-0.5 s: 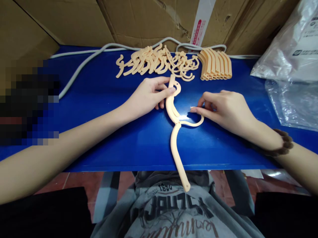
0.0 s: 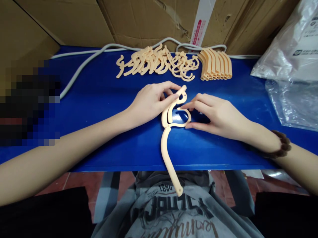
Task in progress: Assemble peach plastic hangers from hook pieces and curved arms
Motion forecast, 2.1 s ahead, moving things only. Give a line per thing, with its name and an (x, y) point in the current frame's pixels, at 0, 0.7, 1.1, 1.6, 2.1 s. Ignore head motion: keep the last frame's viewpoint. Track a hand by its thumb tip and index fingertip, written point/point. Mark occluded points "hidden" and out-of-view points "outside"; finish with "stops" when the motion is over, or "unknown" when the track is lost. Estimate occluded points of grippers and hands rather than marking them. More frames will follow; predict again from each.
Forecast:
peach plastic folding hanger: (168, 127) (164, 117) (161, 110) (167, 114) (169, 113)
left hand: (182, 95)/(183, 91) (177, 97)/(171, 96) (160, 90)/(159, 85) (168, 96)/(170, 93) (172, 100)/(176, 100)
right hand: (185, 128)/(182, 110) (187, 125)/(180, 118) (183, 159)/(170, 144) (192, 111)/(191, 111) (193, 107)/(192, 106)

